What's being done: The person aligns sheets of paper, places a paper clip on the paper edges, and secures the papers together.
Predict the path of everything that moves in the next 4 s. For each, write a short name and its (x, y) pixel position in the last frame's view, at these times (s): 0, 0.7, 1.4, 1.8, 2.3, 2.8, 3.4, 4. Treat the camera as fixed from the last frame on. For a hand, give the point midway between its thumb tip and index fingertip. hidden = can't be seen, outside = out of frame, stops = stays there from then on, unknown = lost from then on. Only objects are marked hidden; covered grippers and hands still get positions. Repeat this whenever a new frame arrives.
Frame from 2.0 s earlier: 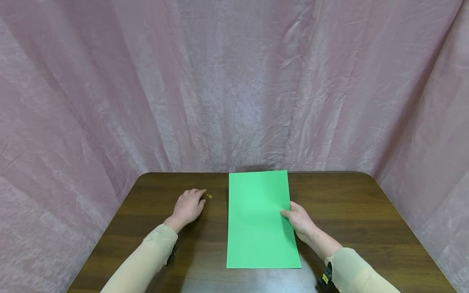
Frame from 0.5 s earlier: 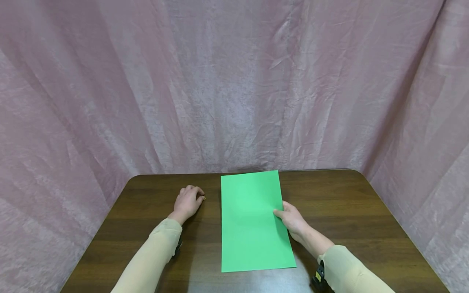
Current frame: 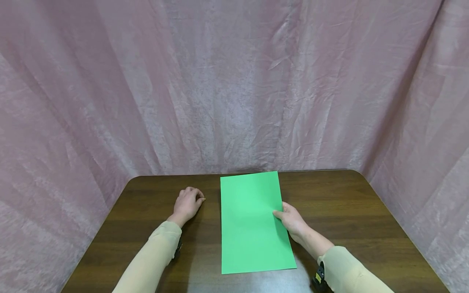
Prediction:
yellow paper clip: hidden hidden (202, 193) (200, 192) (200, 191) (203, 189) (210, 182) (211, 179)
left hand: (202, 199) (199, 194) (199, 192) (198, 189) (196, 187) (198, 186) (205, 179) (206, 175)

